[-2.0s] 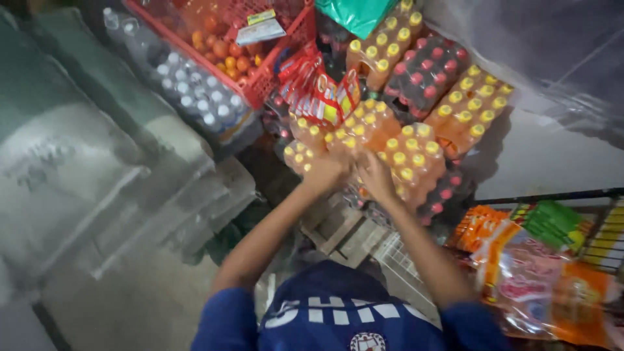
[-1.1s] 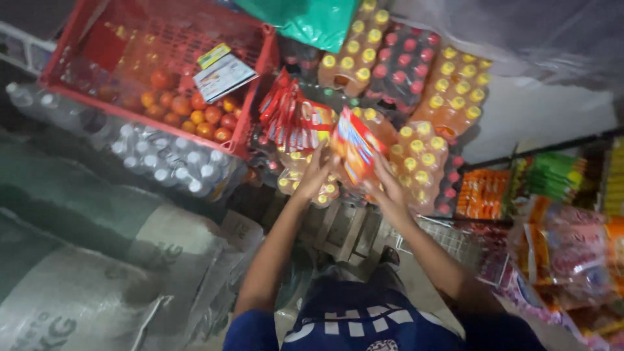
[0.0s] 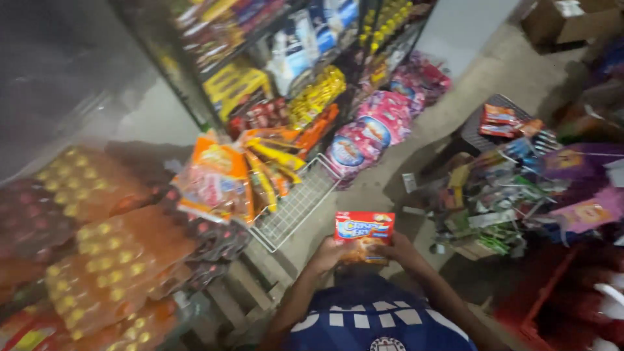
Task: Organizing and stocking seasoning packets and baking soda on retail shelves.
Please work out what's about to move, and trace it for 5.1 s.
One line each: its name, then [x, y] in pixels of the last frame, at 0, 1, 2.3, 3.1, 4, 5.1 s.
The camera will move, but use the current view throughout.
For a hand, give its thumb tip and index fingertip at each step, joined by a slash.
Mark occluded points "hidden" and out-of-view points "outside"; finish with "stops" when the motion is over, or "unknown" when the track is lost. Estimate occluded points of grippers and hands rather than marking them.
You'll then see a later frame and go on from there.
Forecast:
red Crispy Fry seasoning packet: [364, 237] [395, 91] outside outside outside hidden
left hand: [353, 243]/[357, 238] [372, 89]/[379, 93] outside outside outside [365, 63]/[361, 68]
right hand: [370, 249]/[369, 242] [405, 113]/[402, 110] outside outside outside [375, 42]/[372, 44]

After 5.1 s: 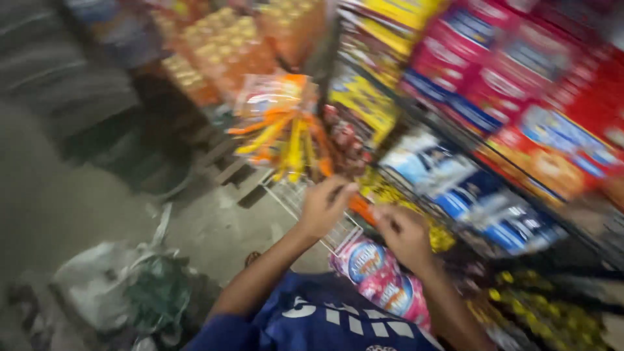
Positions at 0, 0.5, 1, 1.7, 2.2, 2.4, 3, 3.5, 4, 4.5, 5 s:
red Crispy Fry seasoning packet: hidden outside outside outside outside outside outside [159, 35] [170, 152] [202, 350] outside
left hand: [355, 192]/[353, 190] [208, 220]/[208, 222] [39, 251]/[52, 246] [21, 178]/[42, 187] [82, 54]/[94, 67] [70, 14]/[76, 15] [129, 45]/[135, 40] [148, 47]/[156, 32] [162, 144]/[187, 147] [195, 314]/[208, 328] outside
right hand: [393, 208]/[390, 204] [287, 149]/[292, 151] [184, 155]/[192, 158] [196, 118]/[204, 122] [158, 41]/[167, 49] [140, 10]/outside [150, 23]/outside [123, 45]/[144, 19] [146, 158]/[198, 172] outside outside

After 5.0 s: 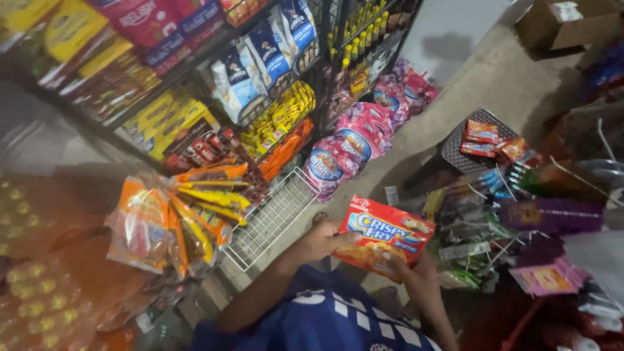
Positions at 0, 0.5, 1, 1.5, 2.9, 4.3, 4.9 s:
red Crispy Fry seasoning packet: [382, 237] [378, 123] [393, 1] outside outside outside outside
left hand: [358, 234]/[366, 231] [353, 122]/[354, 117] [364, 26]/outside outside outside outside [339, 76]/[331, 65]
right hand: [388, 255]/[397, 236] [387, 144]/[392, 128] [407, 19]/outside outside outside outside [363, 69]/[359, 64]

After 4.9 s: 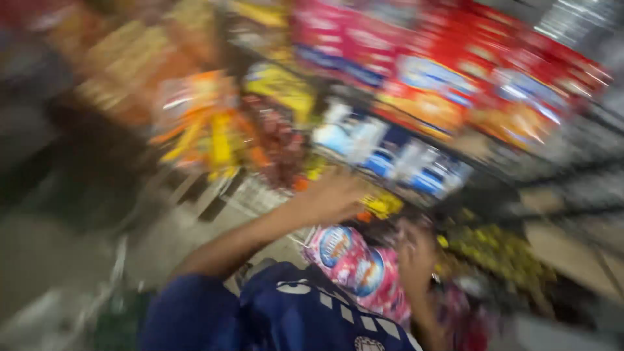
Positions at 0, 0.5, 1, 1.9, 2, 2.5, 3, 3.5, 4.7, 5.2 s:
red Crispy Fry seasoning packet: hidden [48, 30] [48, 30] [48, 30] [48, 30] [48, 30] [37, 25] [86, 150] [153, 343] [237, 337]
left hand: [359, 205]/[367, 192] [186, 245]/[179, 235] [55, 323]/outside [97, 198]/[38, 188] [85, 183]/[50, 167] [24, 58]/[6, 37] [47, 75]/[41, 61] [80, 162]/[91, 164] [136, 339]/[161, 342] [229, 328]/[240, 330]
right hand: [402, 235]/[405, 229] [234, 237]/[229, 216] [140, 229]/[156, 184] [172, 161]/[193, 121] [170, 155]/[194, 116] [57, 81]/[53, 63] [50, 70]/[50, 39] [78, 158]/[113, 151] [158, 348]/[170, 345] [238, 340]/[245, 340]

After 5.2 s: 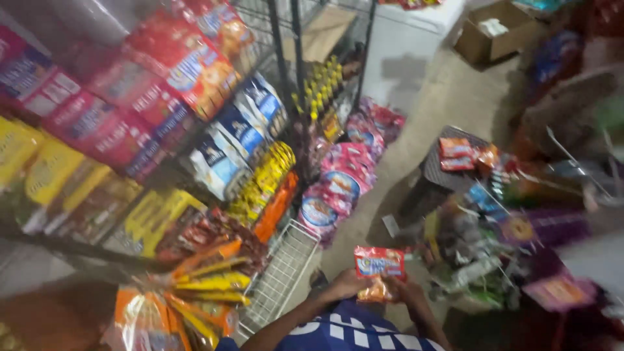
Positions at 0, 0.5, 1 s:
red Crispy Fry seasoning packet: [379, 273] [283, 177] [281, 91]
left hand: [372, 281]/[376, 273] [286, 202]/[288, 197] [282, 126]/[276, 133]
right hand: [384, 275]/[386, 272] [297, 188]/[296, 180] [293, 114]/[288, 106]

